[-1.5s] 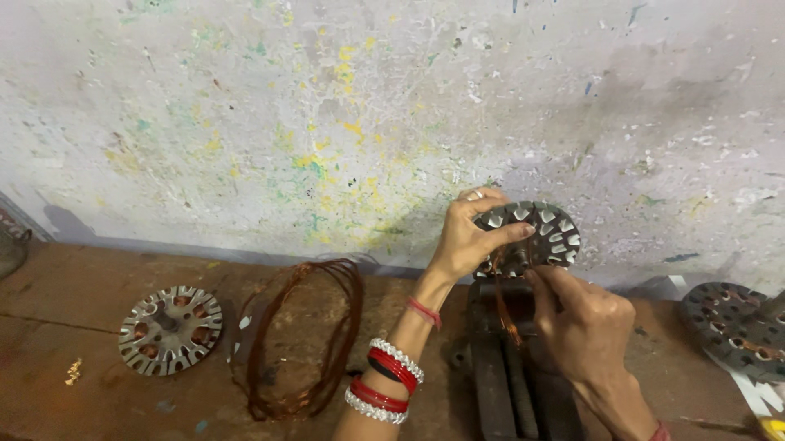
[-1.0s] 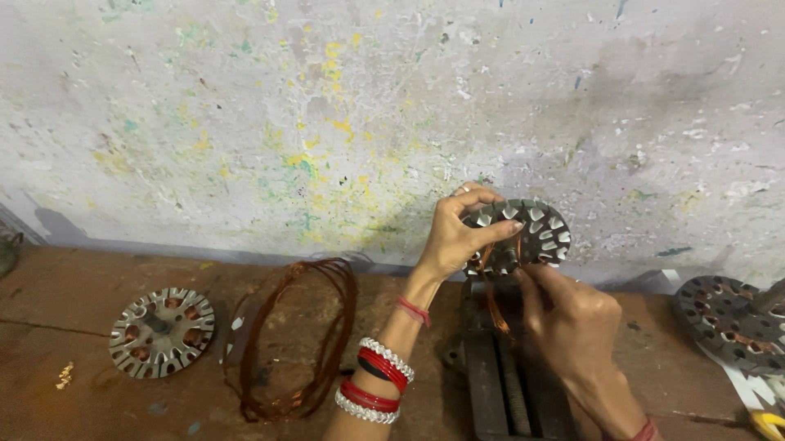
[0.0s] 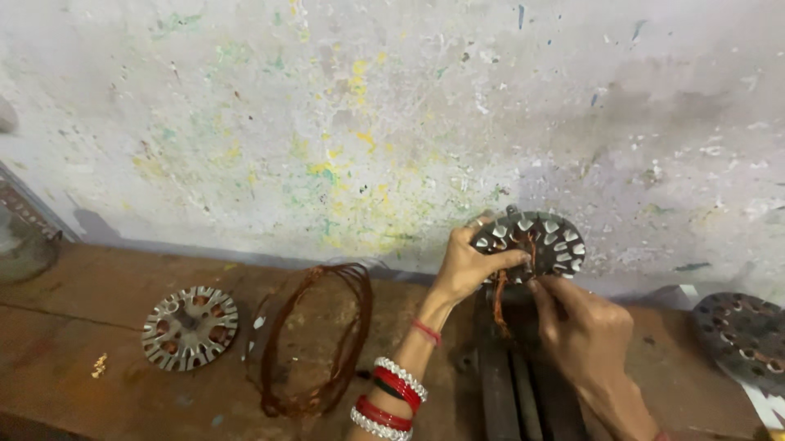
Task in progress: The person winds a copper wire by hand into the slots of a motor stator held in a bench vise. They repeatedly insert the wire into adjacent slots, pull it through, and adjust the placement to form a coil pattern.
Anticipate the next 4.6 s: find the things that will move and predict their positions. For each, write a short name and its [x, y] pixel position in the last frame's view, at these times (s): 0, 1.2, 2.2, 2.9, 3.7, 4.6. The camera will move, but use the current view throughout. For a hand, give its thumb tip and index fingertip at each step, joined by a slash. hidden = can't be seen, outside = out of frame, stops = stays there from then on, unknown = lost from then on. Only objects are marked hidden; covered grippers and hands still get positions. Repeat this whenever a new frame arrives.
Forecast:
copper winding wire bundle: [500, 318] [497, 332] [533, 277] [605, 344] [603, 301] [601, 298]
left hand: [521, 259]/[518, 233] [521, 250]/[521, 236] [527, 282]/[539, 264] [530, 270]/[529, 259] [520, 258]/[523, 261] [520, 256]/[517, 265]
right hand: [534, 288]/[542, 288] [531, 294]/[539, 289] [534, 300]/[543, 286] [558, 255]/[553, 242] [505, 213]/[501, 208] [511, 213]/[509, 214]

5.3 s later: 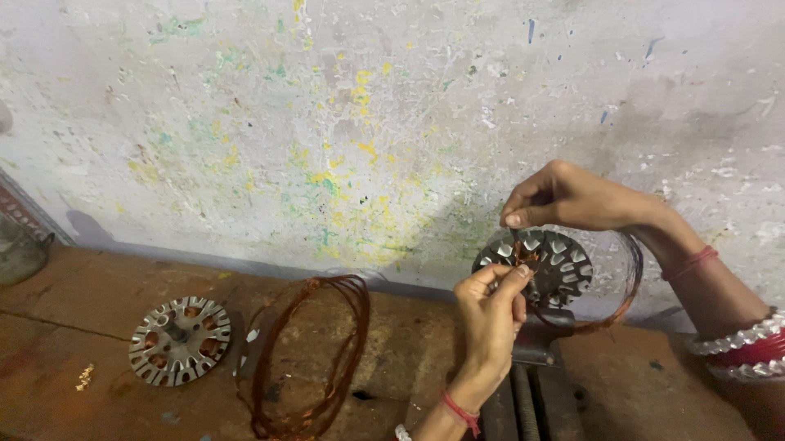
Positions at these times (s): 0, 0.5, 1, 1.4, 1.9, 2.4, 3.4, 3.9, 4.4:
left hand: [524, 269]/[531, 282] [527, 269]/[533, 280] [527, 269]/[533, 273] [527, 271]/[533, 269] [526, 262]/[534, 269] [531, 270]/[535, 279] [535, 257]/[498, 197] [533, 267]/[515, 207] [532, 264]/[530, 221]
right hand: [515, 227]/[509, 227] [511, 231]/[515, 236] [511, 229]/[514, 235] [510, 232]/[520, 239] [509, 229]/[518, 239] [514, 232]/[517, 240] [527, 230]/[524, 239] stops

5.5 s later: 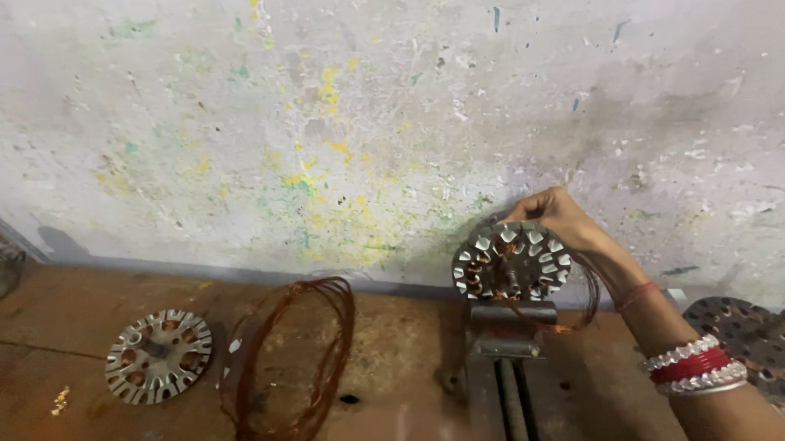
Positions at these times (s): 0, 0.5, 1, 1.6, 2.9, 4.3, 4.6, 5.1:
copper winding wire bundle: [585, 321] [585, 319] [586, 319] [586, 309] [599, 299] [591, 309] [585, 318] [572, 327]
left hand: [486, 338]/[474, 302] [478, 398]/[468, 349] [483, 340]/[472, 292] [512, 249]/[505, 223] [492, 216]/[496, 241] [476, 211]/[506, 203] [481, 212]/[510, 203] [488, 212]/[509, 207]
right hand: [508, 227]/[507, 232] [508, 225]/[507, 230] [508, 224]/[507, 231] [510, 214]/[504, 216] [515, 221]/[514, 218] [529, 202]/[538, 198] [535, 213]/[539, 207] [532, 235]/[534, 226]

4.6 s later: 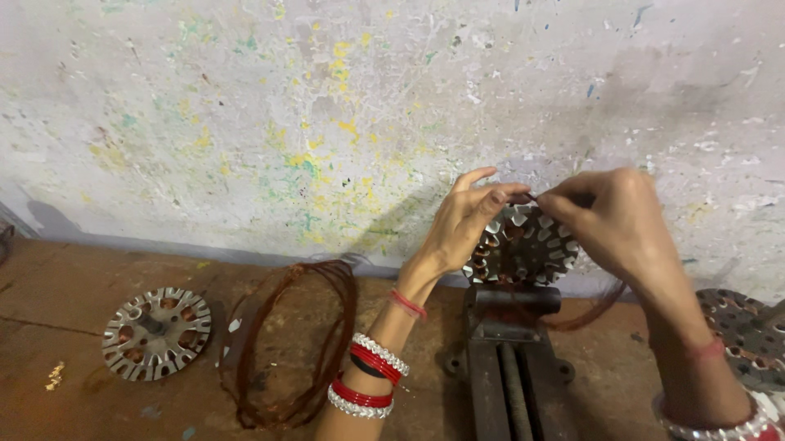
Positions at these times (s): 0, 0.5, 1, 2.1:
copper winding wire bundle: [599, 309] [585, 318] [581, 327] [560, 337]
right hand: [552, 202]/[554, 197] [548, 224]/[550, 215] [544, 232]/[554, 223] [542, 270]/[543, 268]

